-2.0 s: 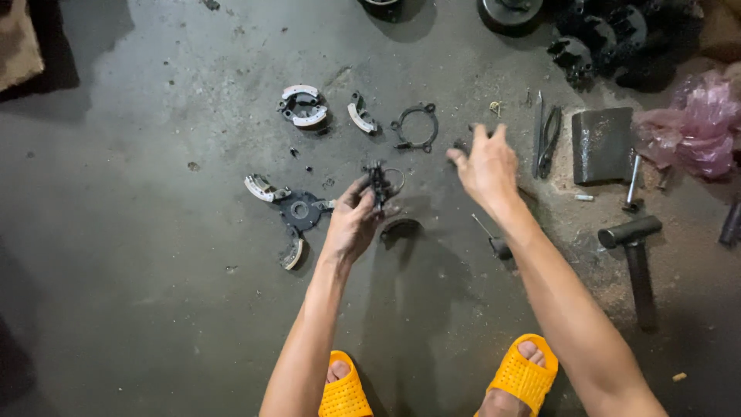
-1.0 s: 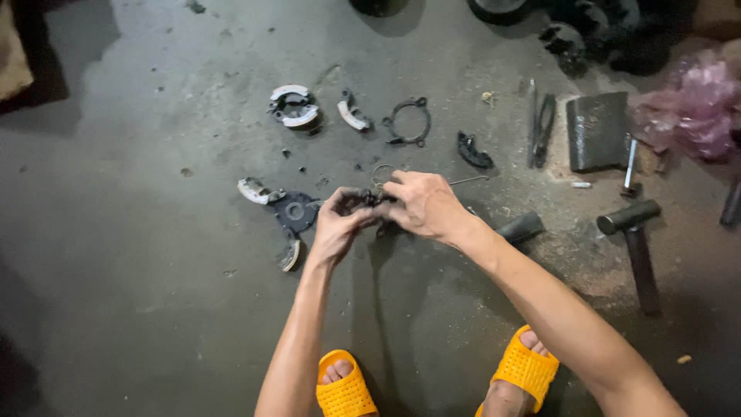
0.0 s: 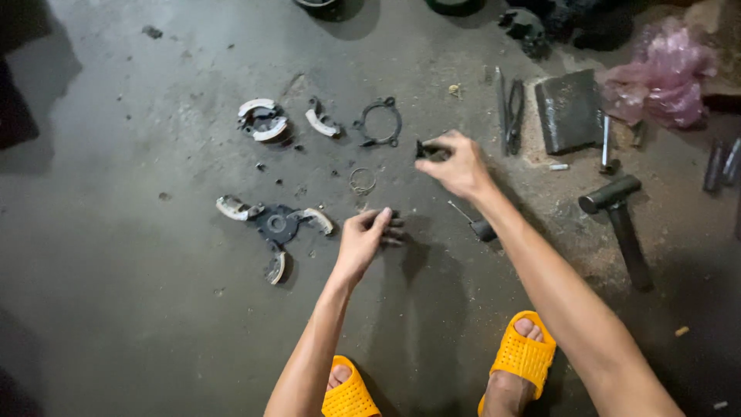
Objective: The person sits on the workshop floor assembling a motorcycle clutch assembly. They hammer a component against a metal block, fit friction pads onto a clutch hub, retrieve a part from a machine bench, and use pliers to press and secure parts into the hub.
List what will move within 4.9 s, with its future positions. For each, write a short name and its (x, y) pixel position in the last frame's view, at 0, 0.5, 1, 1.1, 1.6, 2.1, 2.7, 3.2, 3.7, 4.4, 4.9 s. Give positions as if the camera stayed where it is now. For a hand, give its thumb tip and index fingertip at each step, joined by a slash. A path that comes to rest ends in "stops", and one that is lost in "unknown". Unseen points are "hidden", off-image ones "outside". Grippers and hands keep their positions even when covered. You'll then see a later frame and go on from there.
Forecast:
dark curved clutch shoe: (393, 228) (371, 227) (371, 227) (371, 227) (371, 227) (371, 227) (381, 240) hidden hidden hidden hidden
dark curved clutch shoe: (433, 152) (336, 203) (338, 206) (340, 207) (349, 230) (321, 235) (337, 233) (434, 252) (382, 260) hidden hidden
thin metal rod: (389, 164) (398, 179) (409, 197) (409, 196) (407, 184) (405, 175) (517, 187) stops
left hand: (387, 212)/(394, 215) (336, 206)/(328, 187) (337, 207)/(333, 193) (338, 208)/(334, 194) (365, 243)/(354, 218) (338, 242)/(330, 227) (353, 240)/(344, 227) (423, 262)/(437, 235) (378, 279)/(372, 257) (414, 249)/(407, 219) (306, 316)/(296, 298)
right hand: (416, 168)/(424, 152) (417, 202)/(418, 186) (369, 206)/(364, 205) (364, 204)/(363, 202) (355, 251)/(370, 235) (358, 186)/(365, 189) (393, 256)/(395, 226) (441, 235)/(418, 239) (597, 3)/(563, 11) (488, 166)/(485, 164) outside

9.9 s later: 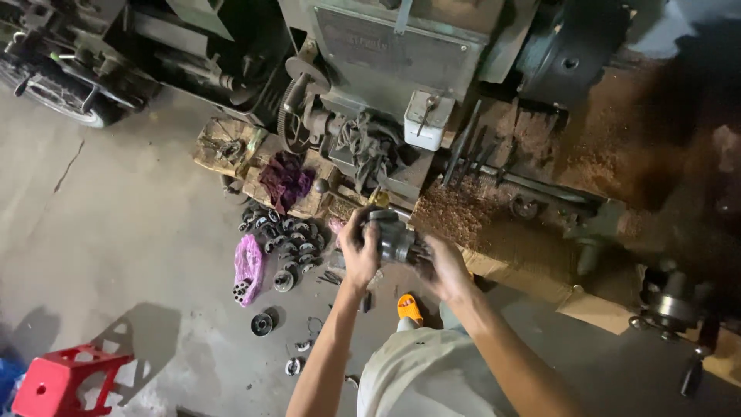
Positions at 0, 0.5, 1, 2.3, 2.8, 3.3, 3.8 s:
cylindrical metal part: (391, 240) (391, 244) (391, 253) (399, 253) (398, 253) (438, 240) (437, 238)
left hand: (382, 221)/(385, 209) (374, 224)/(379, 216) (376, 235)/(382, 225) (391, 241)/(394, 229) (388, 221)/(401, 247) (404, 217)/(419, 224) (411, 221)/(425, 221)
right hand: (422, 231)/(419, 238) (399, 253)/(401, 244) (415, 256)/(413, 256) (411, 266)/(412, 264) (424, 266)/(425, 229) (448, 261)/(451, 218) (449, 244)/(455, 225)

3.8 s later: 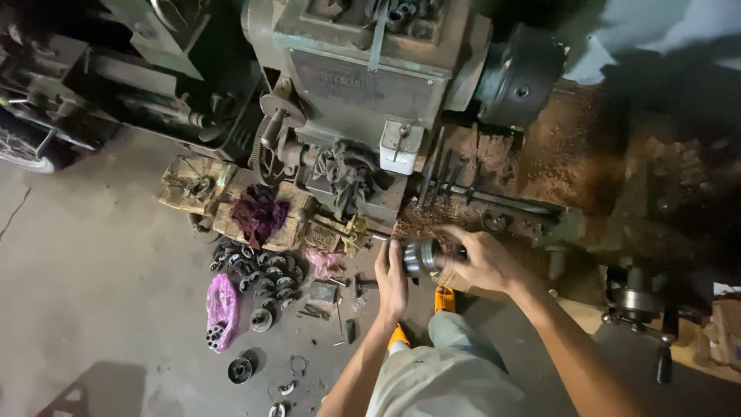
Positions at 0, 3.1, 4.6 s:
left hand: (397, 242)/(409, 241) outside outside/(341, 415)
right hand: (436, 260)/(438, 242) (370, 381)/(372, 376) outside

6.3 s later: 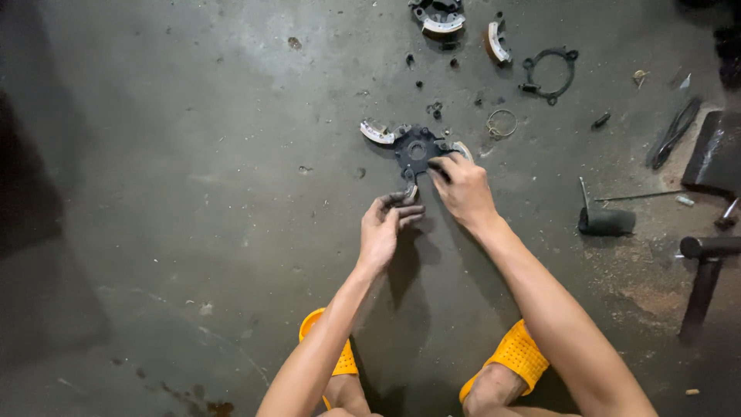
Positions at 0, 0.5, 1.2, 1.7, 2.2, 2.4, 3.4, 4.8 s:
clutch hub with three shoes: (417, 151) (417, 153) (415, 152) (412, 177) (419, 180) (413, 182) (412, 182) (396, 185)
left hand: (395, 211)/(399, 195) (389, 206)/(396, 194) (399, 156)/(397, 154) (378, 173)/(376, 163) (401, 168)/(413, 137) (399, 234)/(393, 151) (401, 220)/(388, 157) (403, 217)/(371, 170)
right hand: (432, 172)/(432, 164) (434, 168)/(434, 161) (431, 173)/(435, 165) (422, 200)/(424, 190) (433, 196)/(430, 179) (411, 238)/(439, 245) (444, 184)/(451, 197) (422, 169)/(433, 182)

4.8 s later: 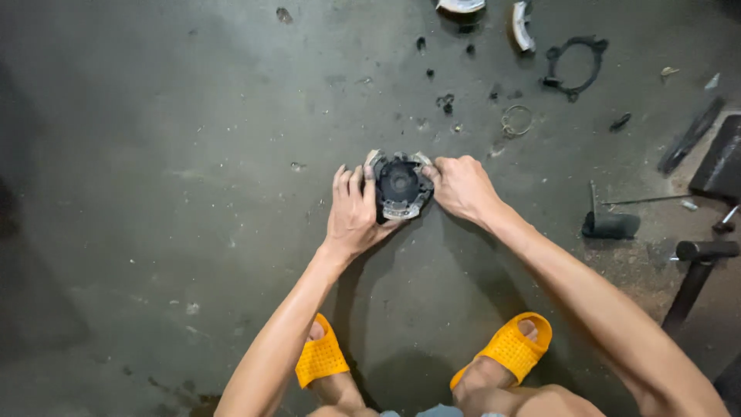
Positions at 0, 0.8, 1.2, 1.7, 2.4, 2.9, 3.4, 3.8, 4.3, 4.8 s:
clutch hub with three shoes: (399, 184) (403, 184) (405, 189) (405, 185) (396, 187) (415, 182) (424, 174) (416, 180) stops
black pliers: (691, 136) (691, 136) (691, 136) (691, 136) (691, 136) (691, 136) (691, 136) (688, 143) (576, 192) (458, 227)
small dark spring: (621, 122) (621, 122) (621, 122) (621, 122) (621, 122) (636, 113) hidden hidden hidden (429, 233)
left hand: (404, 214)/(372, 165) (397, 224)/(373, 173) (405, 217)/(377, 170) (372, 205)/(381, 151) (406, 223)/(372, 183) (408, 215)/(419, 162) (453, 200)/(453, 190) (417, 221)/(413, 211) (390, 204)/(392, 187) (429, 232)/(422, 217)
right hand: (427, 165)/(437, 178) (437, 175)/(453, 174) (437, 173)/(447, 180) (438, 206)/(448, 216) (425, 180)/(430, 182) (623, 139)/(633, 115) (537, 192)/(537, 196) (658, 149)/(681, 152) (575, 196)/(578, 190) (437, 243)/(446, 243)

